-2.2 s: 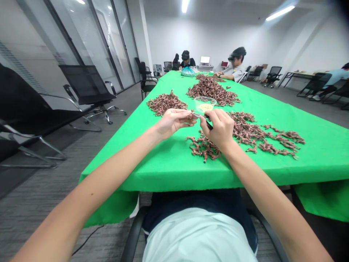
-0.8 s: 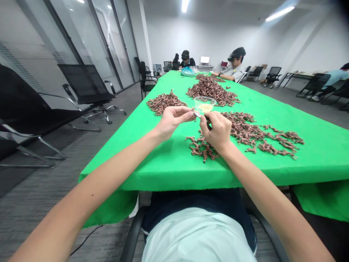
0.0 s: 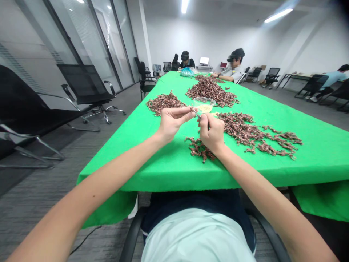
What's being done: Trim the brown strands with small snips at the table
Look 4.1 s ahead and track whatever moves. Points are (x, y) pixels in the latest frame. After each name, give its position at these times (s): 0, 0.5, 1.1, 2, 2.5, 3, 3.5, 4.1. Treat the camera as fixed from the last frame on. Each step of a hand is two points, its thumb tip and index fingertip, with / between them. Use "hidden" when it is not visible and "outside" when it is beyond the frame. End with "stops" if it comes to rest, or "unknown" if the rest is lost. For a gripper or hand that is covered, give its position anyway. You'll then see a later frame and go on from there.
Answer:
brown twisted strand: (194, 110) (194, 110) (192, 110) (193, 110) (190, 115) (184, 125) (190, 110) (192, 110)
left hand: (197, 115)/(196, 110) (198, 116)/(196, 111) (197, 116)/(193, 112) (195, 115)/(195, 110) (189, 114)/(192, 115) (190, 120)/(187, 122) (194, 115)/(194, 111) (195, 116)/(196, 112)

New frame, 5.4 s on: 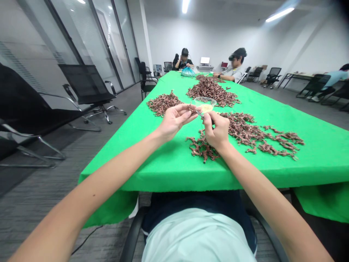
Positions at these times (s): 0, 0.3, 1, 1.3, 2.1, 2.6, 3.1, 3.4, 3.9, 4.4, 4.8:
brown twisted strand: (193, 108) (193, 109) (195, 113) (195, 113) (193, 112) (193, 130) hidden hidden hidden hidden hidden
left hand: (197, 113)/(197, 109) (197, 113)/(197, 110) (195, 112)/(198, 113) (195, 111)/(197, 112) (193, 111)/(194, 108) (198, 125)/(195, 131) (176, 86)/(173, 92) (179, 95)/(174, 100) (193, 141)/(193, 137) (188, 128)/(188, 128) (195, 136)/(185, 132)

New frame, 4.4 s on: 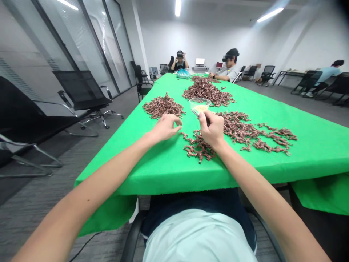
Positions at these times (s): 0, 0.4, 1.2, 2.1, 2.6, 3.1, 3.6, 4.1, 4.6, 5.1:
small black-handled snips: (199, 114) (198, 114) (197, 115) (198, 115) (197, 115) (196, 116) (195, 119) stops
brown twisted strand: (185, 136) (187, 138) (183, 126) (181, 118) (184, 115) (186, 114) stops
left hand: (183, 129)/(182, 130) (190, 137)/(180, 133) (186, 121)/(186, 121) (186, 118)/(182, 115) (187, 120)/(187, 116) (187, 117)/(191, 115) (188, 118)/(191, 114) (188, 118)/(190, 115) (188, 119)/(191, 115) (190, 123)/(192, 116)
right hand: (201, 114)/(200, 123) (200, 114)/(201, 124) (199, 115)/(199, 124) (199, 114)/(198, 124) (198, 116)/(199, 125) (198, 116)/(198, 125) (197, 116)/(200, 129) stops

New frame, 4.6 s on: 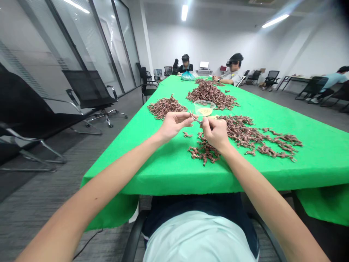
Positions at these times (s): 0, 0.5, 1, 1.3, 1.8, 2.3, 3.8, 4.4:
left hand: (195, 121)/(197, 118) (197, 125)/(199, 118) (195, 121)/(192, 117) (195, 119)/(193, 115) (198, 121)/(194, 118) (199, 123)/(195, 120) (194, 118)/(192, 115) (188, 134)/(187, 135)
right hand: (203, 119)/(206, 132) (203, 119)/(207, 131) (204, 119)/(205, 129) (203, 120)/(203, 126) (202, 120)/(202, 124) (200, 121)/(202, 124) (203, 118)/(202, 130) (208, 116)/(205, 127)

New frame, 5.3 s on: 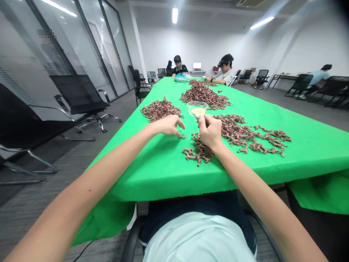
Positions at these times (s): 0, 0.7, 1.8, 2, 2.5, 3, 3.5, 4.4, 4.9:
small black-handled snips: (198, 117) (196, 118) (196, 122) (196, 123) (202, 118) (206, 113) (208, 112) (206, 114) (205, 115)
short brown twisted strand: (182, 137) (180, 121) (178, 130) (178, 130) (178, 138) (184, 134) (190, 130) stops
left hand: (181, 136)/(184, 130) (184, 119)/(183, 119) (184, 124)/(182, 120) (184, 124)/(182, 120) (181, 129)/(180, 129) (179, 142)/(182, 141) (188, 132)/(187, 124) (189, 165)/(194, 159) (187, 166)/(194, 160)
right hand: (200, 116)/(199, 127) (198, 118)/(197, 128) (189, 122)/(193, 126) (189, 123)/(194, 126) (197, 117)/(199, 122) (203, 113)/(203, 118) (205, 112)/(203, 118) (202, 113)/(202, 120) (202, 113)/(202, 120)

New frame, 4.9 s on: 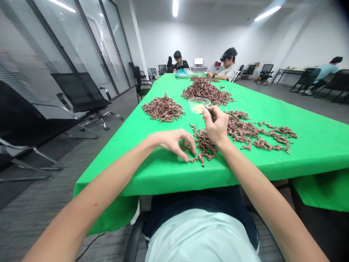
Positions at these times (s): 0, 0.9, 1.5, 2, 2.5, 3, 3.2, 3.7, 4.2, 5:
small black-handled snips: (208, 111) (208, 110) (200, 116) (201, 115) (201, 115) (200, 115) stops
brown twisted strand: (189, 146) (192, 135) (188, 133) (188, 135) (189, 136) (190, 133) (191, 130) (180, 113) (181, 117) (186, 115)
left hand: (189, 163)/(196, 157) (191, 138)/(190, 136) (184, 115)/(182, 115) (191, 141)/(199, 135) (193, 142)/(192, 140) (191, 137)/(194, 135) (191, 133)/(195, 132) (186, 117)/(184, 114) (188, 115)/(188, 113) (188, 118)/(189, 107)
right hand: (204, 109)/(204, 116) (204, 109)/(203, 116) (195, 117)/(198, 122) (197, 115)/(199, 121) (197, 116)/(199, 122) (196, 116)/(199, 122) (197, 116)/(199, 121) (197, 115)/(198, 121) (196, 116)/(198, 122) (195, 118)/(197, 122)

